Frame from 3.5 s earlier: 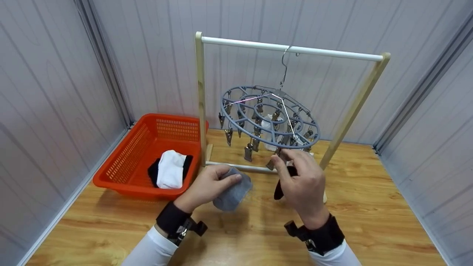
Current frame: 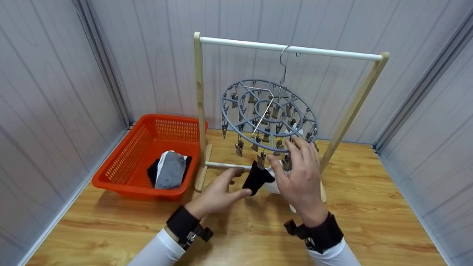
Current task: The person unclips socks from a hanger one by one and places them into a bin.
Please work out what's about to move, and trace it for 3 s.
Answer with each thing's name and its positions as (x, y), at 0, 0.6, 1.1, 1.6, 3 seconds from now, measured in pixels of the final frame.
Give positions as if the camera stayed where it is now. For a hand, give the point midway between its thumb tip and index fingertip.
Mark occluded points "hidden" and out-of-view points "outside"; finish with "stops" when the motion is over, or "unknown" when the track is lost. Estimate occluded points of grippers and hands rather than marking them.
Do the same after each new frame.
black sock: (256, 179) (253, 183) (240, 183) (242, 187) (245, 195)

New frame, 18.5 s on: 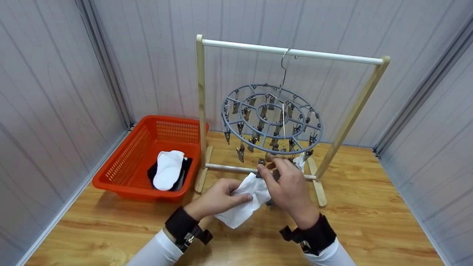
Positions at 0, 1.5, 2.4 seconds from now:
white sock: (245, 201) (242, 205) (222, 189)
left hand: (248, 196) (247, 193) (228, 176)

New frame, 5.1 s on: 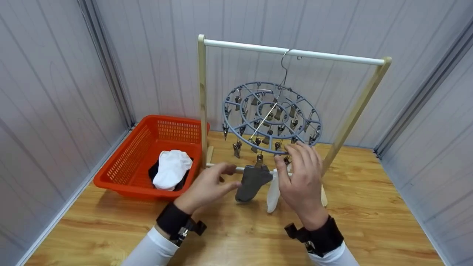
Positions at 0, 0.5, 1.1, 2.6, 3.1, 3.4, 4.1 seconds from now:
gray sock: (252, 183) (247, 188) (245, 189) (251, 197) (251, 195) (250, 195) (237, 195)

